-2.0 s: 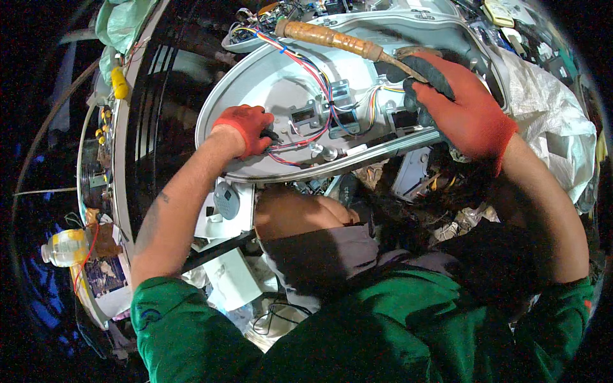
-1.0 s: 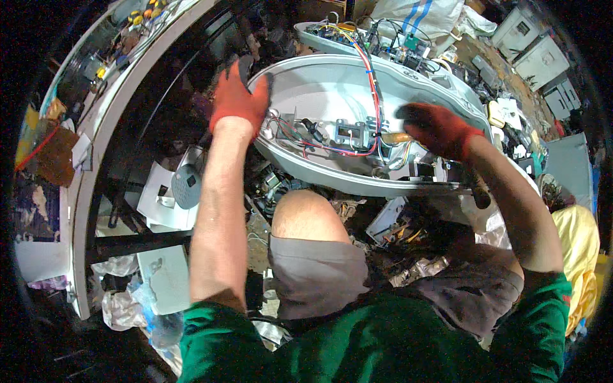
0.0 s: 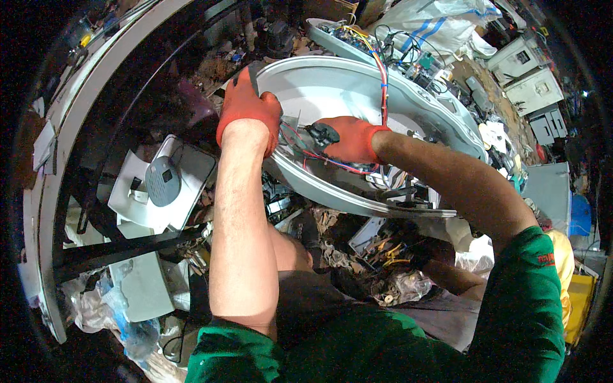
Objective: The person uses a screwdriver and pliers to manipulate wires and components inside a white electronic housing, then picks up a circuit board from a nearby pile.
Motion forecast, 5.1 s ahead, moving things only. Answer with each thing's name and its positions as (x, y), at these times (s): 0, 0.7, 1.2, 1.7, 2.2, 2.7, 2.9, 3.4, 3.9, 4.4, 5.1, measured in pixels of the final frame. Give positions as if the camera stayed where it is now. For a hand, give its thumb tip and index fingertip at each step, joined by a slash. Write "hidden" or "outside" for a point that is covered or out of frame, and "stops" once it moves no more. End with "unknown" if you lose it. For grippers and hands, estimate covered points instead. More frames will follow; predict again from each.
black cylindrical component assembly: (319, 134) (359, 103) (381, 108) (216, 90) (240, 84) (252, 81) (262, 80) (268, 83) (277, 84) (275, 78) (281, 68)
left hand: (264, 96)/(253, 72) (296, 99)/(301, 72) (347, 126)/(348, 87) (184, 77)/(197, 63) (212, 70)/(222, 62) (217, 68)/(237, 52) (223, 61)/(247, 47) (231, 65)/(250, 53) (238, 67)/(256, 45) (247, 64)/(258, 47) (274, 76)/(269, 54)
right hand: (331, 149)/(313, 132) (367, 124)/(350, 108) (382, 134)/(364, 98) (319, 124)/(320, 123) (312, 132)/(311, 125) (311, 129)/(313, 124) (314, 132)/(316, 129) (313, 136)/(313, 124) (311, 133)/(313, 126) (313, 131)/(313, 122) (317, 128)/(316, 126)

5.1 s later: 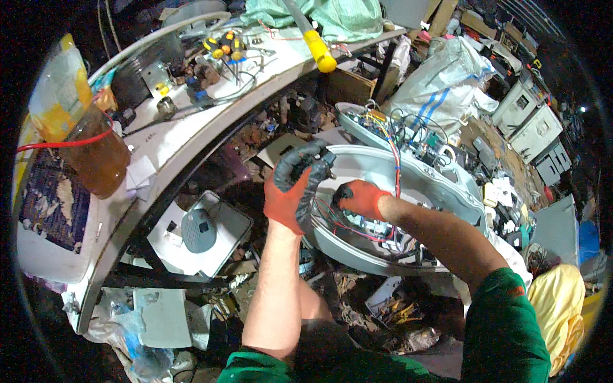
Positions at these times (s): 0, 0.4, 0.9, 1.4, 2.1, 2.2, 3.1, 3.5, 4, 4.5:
black cylindrical component assembly: (325, 163) (323, 159) (313, 155) (299, 162) (302, 164) (299, 165) (305, 160) (390, 180) (475, 232) (481, 244)
small silver metal fitting: hidden hidden hidden hidden hidden hidden hidden (452, 222) (501, 253) (499, 257)
left hand: (319, 167)/(315, 149) (315, 162)/(313, 149) (308, 159)/(304, 145) (281, 156)/(280, 145) (285, 154)/(284, 148) (281, 155)/(278, 148) (282, 149)/(285, 140) (365, 163)/(371, 146) (475, 215)/(471, 197) (479, 254)/(478, 229)
right hand: (343, 203)/(342, 201) (340, 207)/(339, 193) (338, 208)/(339, 202) (339, 206)/(336, 203) (341, 207)/(340, 204) (339, 207)/(337, 200) (355, 197)/(354, 193) (457, 240)/(451, 212) (503, 271)/(502, 249) (504, 269)/(502, 250)

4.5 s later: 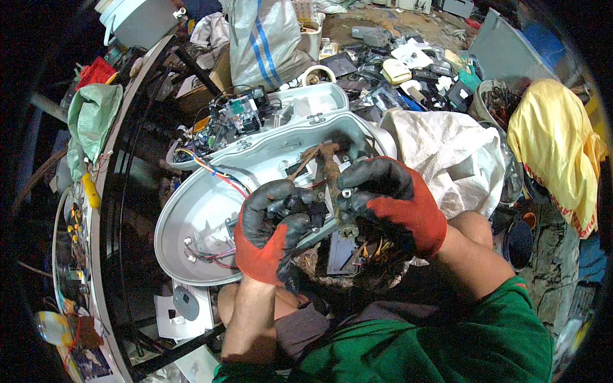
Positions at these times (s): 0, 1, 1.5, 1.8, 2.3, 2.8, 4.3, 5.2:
black cylindrical component assembly: (299, 200) (321, 209) (319, 212) (323, 216) (313, 214) (301, 208) (312, 207) (315, 218)
small silver metal fitting: (347, 193) (331, 201) (322, 207) (324, 214) hidden hidden hidden hidden
left hand: (297, 220)/(283, 186) (301, 226)/(294, 199) (299, 221)/(299, 203) (308, 224)/(303, 206) (291, 223)/(298, 205) (285, 202)/(298, 185) (298, 217)/(306, 200) (307, 231)/(307, 210)
right hand: (366, 206)/(351, 177) (348, 210)/(333, 190) (346, 212)/(329, 196) (348, 210)/(331, 194) (351, 213)/(335, 191) (329, 204)/(322, 192) (343, 223)/(332, 185) (351, 230)/(336, 196)

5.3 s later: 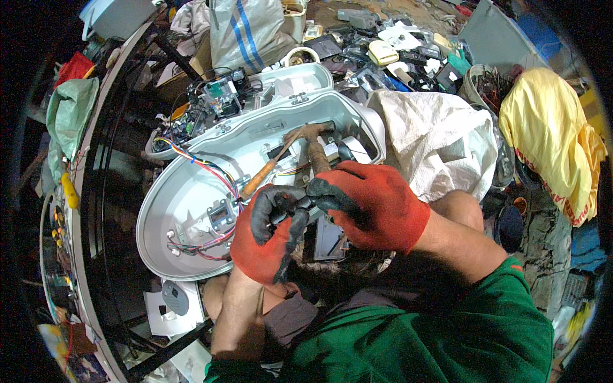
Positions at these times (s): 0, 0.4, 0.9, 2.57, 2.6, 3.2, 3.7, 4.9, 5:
black cylindrical component assembly: (300, 204) (298, 203) (266, 207) (288, 182) (288, 181) stops
left hand: (289, 219)/(288, 196) (289, 215)/(291, 196) (250, 208)/(271, 190) (263, 201)/(258, 175) (264, 202)/(258, 175) (279, 200)/(269, 176) (273, 211)/(257, 181) (286, 194)/(285, 173) (282, 192)/(280, 172)
right hand: (338, 215)/(319, 180) (333, 215)/(321, 186) (332, 191)/(316, 160) (310, 220)/(298, 178) (310, 221)/(297, 178) (317, 204)/(305, 171) (315, 206)/(302, 172) (309, 214)/(300, 184) (308, 214)/(298, 185)

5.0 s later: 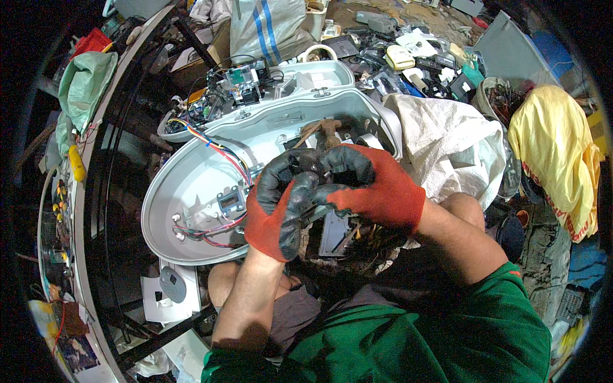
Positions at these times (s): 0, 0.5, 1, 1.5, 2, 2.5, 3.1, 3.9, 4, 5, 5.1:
black cylindrical component assembly: (317, 169) (291, 162) (273, 160) (274, 156) (282, 154) (288, 159) (295, 159) (281, 159) (280, 158) (291, 162) (290, 162)
left hand: (306, 178)/(305, 159) (283, 167)/(298, 155) (259, 164)/(271, 155) (266, 166)/(275, 151) (264, 164)/(279, 144) (266, 166)/(287, 147) (282, 171)/(295, 151) (291, 174)/(288, 148) (287, 171)/(284, 147) (301, 169)/(297, 150) (302, 172)/(297, 153)
right hand: (331, 202)/(322, 173) (328, 190)/(318, 166) (326, 190)/(321, 157) (315, 216)/(305, 177) (350, 166)/(333, 152) (325, 188)/(316, 148) (327, 184)/(321, 145) (325, 191)/(315, 158) (325, 182)/(322, 149) (353, 164)/(324, 147) (352, 164)/(325, 146)

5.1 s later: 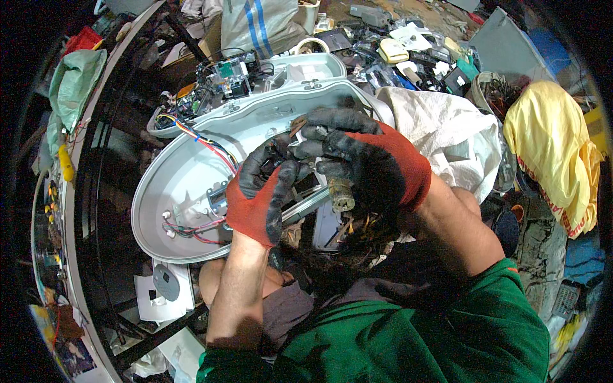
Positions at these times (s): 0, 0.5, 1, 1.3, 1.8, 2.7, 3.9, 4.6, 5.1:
black cylindrical component assembly: (278, 155) (301, 164) (299, 161) (306, 157) (307, 163) (311, 166) (295, 162) (263, 147) (254, 146)
left hand: (290, 165)/(285, 146) (300, 177)/(298, 154) (297, 177)/(292, 153) (298, 181)/(292, 153) (298, 180)/(294, 154) (297, 183)/(290, 152) (301, 180)/(289, 137) (267, 158)/(252, 126) (254, 155)/(243, 127)
right hand: (342, 156)/(314, 138) (343, 149)/(329, 129) (339, 142)/(316, 129) (333, 156)/(323, 125) (328, 179)/(320, 141) (328, 182)/(318, 140) (324, 157)/(312, 130) (331, 150)/(310, 133) (330, 145)/(310, 129)

